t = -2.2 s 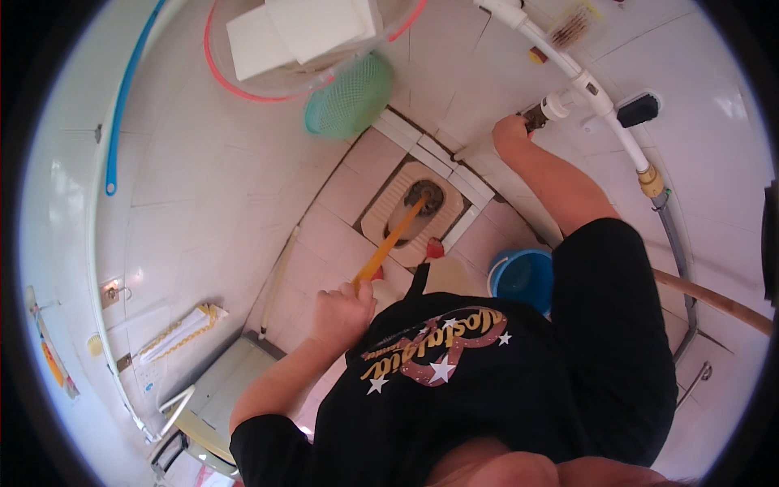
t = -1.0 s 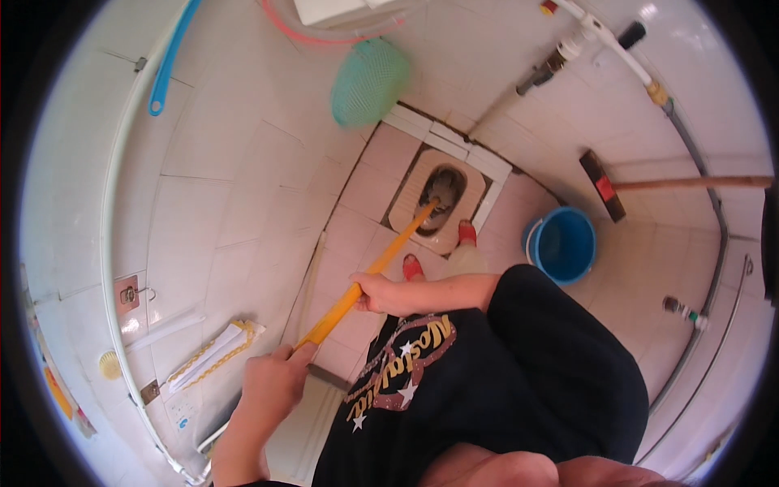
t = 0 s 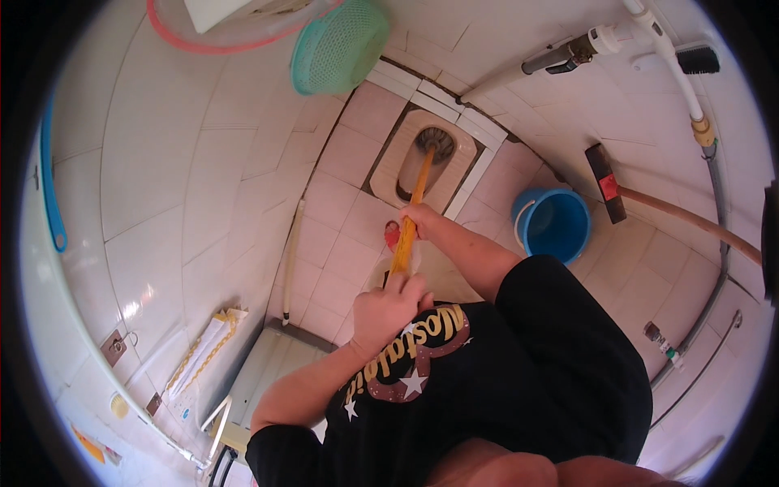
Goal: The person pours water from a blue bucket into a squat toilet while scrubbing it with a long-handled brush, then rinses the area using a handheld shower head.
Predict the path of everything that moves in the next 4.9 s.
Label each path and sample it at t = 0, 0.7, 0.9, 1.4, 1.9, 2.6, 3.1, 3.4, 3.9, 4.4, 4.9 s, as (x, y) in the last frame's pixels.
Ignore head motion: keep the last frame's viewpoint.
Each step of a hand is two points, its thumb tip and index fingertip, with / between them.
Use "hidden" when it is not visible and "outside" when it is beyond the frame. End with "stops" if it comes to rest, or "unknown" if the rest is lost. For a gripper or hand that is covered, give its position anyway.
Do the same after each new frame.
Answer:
yellow-handled string mop: (411, 214) (398, 227) (390, 239) (366, 252) (395, 221) (350, 257) (407, 233) (420, 213) (370, 258) (400, 228) (379, 245)
left hand: (425, 294)/(415, 287) (364, 311)/(355, 297) (350, 350)/(348, 349) (303, 383)/(295, 368) (371, 319)/(367, 300) (270, 381)/(274, 359) (382, 338)/(385, 327) (405, 308)/(408, 297) (309, 386)/(304, 365) (364, 325)/(370, 319) (326, 365)/(322, 336)
right hand: (399, 216)/(400, 217) (378, 232)/(380, 233) (364, 255)/(366, 254) (341, 259)/(343, 262) (381, 221)/(381, 223) (336, 250)/(340, 255) (392, 220)/(393, 225) (402, 209)/(404, 213) (350, 262)/(352, 265) (390, 234)/(389, 237) (368, 243)/(368, 246)

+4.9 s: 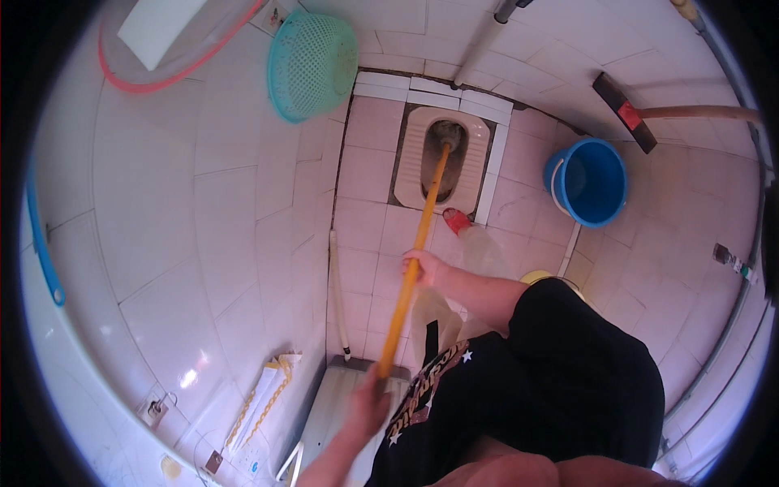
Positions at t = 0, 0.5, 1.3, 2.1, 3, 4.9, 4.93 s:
yellow-handled string mop: (416, 250) (442, 213) (397, 277) (428, 235) (444, 216) (422, 228) (422, 224)
left hand: (386, 392)/(376, 362) (428, 327)/(432, 310) (355, 432)/(352, 410) (421, 354)/(422, 343) (435, 325)/(437, 302) (409, 345)/(414, 340) (412, 337)/(417, 333)
right hand: (405, 253)/(407, 256) (429, 204)/(435, 211) (382, 294)/(387, 297) (417, 244)/(419, 245) (425, 216)/(428, 217) (413, 243)/(416, 244) (414, 236)/(417, 236)

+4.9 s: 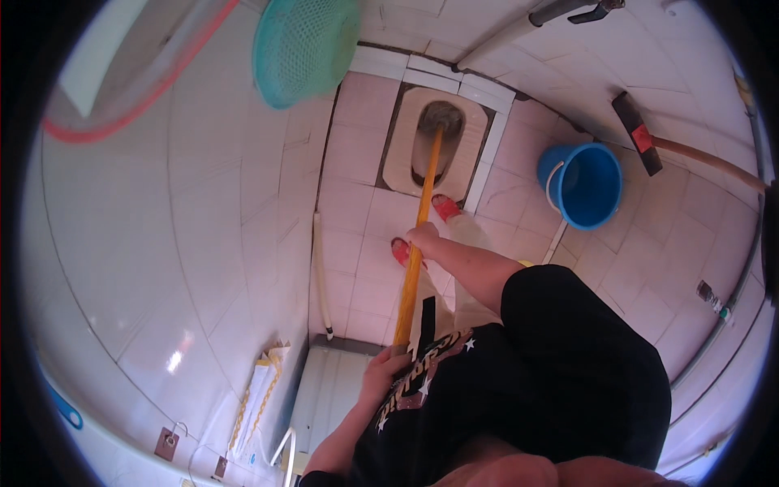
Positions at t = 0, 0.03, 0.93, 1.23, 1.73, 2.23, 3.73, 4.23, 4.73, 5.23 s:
yellow-handled string mop: (420, 231) (420, 227) (429, 252) (453, 210) (465, 191) (505, 210) (405, 320) (365, 378) (341, 393) (337, 429)
black valve lever: (588, 16) (588, 16) (588, 16) (588, 16) (588, 16) (594, 11) outside stops
left hand: (409, 358)/(413, 351) (412, 352)/(416, 345) (405, 444)/(431, 428) (466, 350)/(489, 321) (491, 303)/(497, 281) (491, 288)/(489, 273) (356, 475)/(351, 472) (317, 474)/(308, 469) outside/(276, 485) outside
right hand: (406, 240)/(409, 240) (408, 233)/(410, 233) (412, 198)/(416, 206) (427, 180)/(430, 185) (447, 163)/(451, 166) (549, 1)/(547, 10) (400, 282)/(408, 287) (375, 321)/(386, 328) (344, 351)/(351, 358) (325, 402)/(332, 407)

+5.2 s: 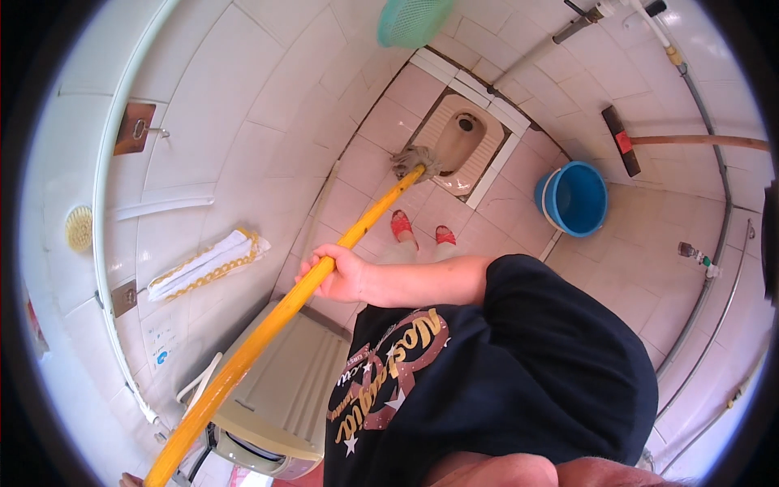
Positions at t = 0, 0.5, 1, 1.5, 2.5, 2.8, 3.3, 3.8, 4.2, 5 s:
yellow-handled string mop: (323, 268) (365, 272) (364, 226) (438, 145) (689, 57) (695, 77) (726, 94) (709, 63) (704, 56) (704, 56)
left hand: (139, 477)/(131, 474) (217, 442)/(203, 435) (150, 379)/(144, 365) unknown
right hand: (314, 249)/(320, 257) (368, 235)/(372, 239) (388, 185)/(392, 190) (441, 143)/(439, 145) (547, 137)/(548, 133) (664, 94)/(664, 98) (722, 89)/(718, 97) (701, 64)/(697, 68) (664, 113)/(666, 109) outside

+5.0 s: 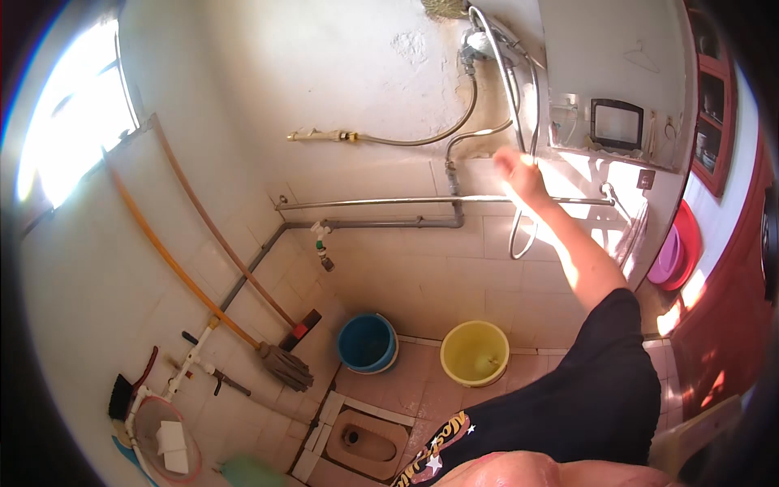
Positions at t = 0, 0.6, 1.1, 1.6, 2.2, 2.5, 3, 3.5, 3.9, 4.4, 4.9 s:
chrome handheld shower head: (489, 40) (502, 30) hidden hidden (409, 336) (412, 391) (277, 320) (247, 290) (254, 300) (258, 281) (255, 296)
left hand: (411, 470)/(410, 465) (483, 480)/(483, 479) (535, 477)/(530, 480) (551, 478)/(549, 480) outside outside (535, 483)/(534, 484) (524, 483)/(523, 481) (518, 480)/(517, 481) (441, 476)/(441, 479) (311, 407)/(316, 408)
right hand: (505, 164)/(503, 163) (504, 38)/(510, 35) unknown

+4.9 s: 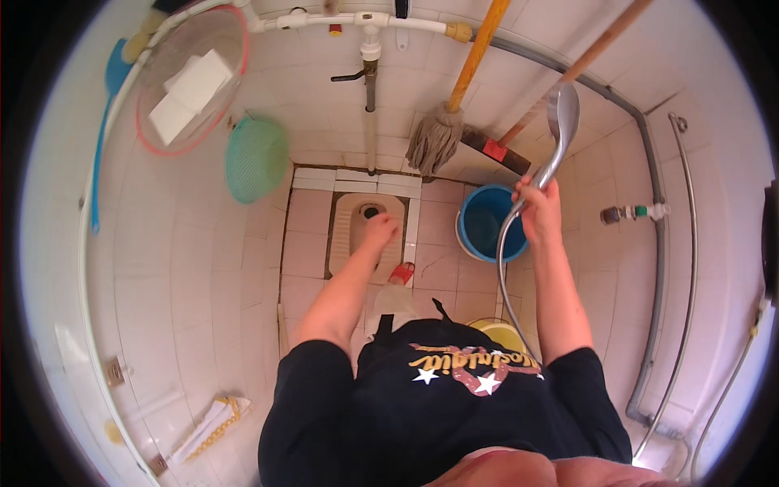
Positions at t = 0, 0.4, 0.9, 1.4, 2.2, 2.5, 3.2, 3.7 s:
chrome handheld shower head: (564, 125) (551, 126) (534, 123) (513, 142) (505, 160) (467, 162) (458, 162) (500, 138)
left hand: (397, 219)/(399, 225) (414, 172)/(414, 173) (399, 205)/(399, 208) (411, 185)/(412, 186) (390, 196)/(388, 195) (365, 212)/(363, 212) (359, 201)/(357, 200) (368, 210)/(368, 209)
right hand: (525, 187)/(537, 177) (520, 185)/(530, 172) (511, 188)/(521, 168) (490, 196)/(499, 182) (485, 212)/(494, 195) (461, 213)/(465, 197) (454, 217)/(458, 201) (482, 200)/(494, 181)

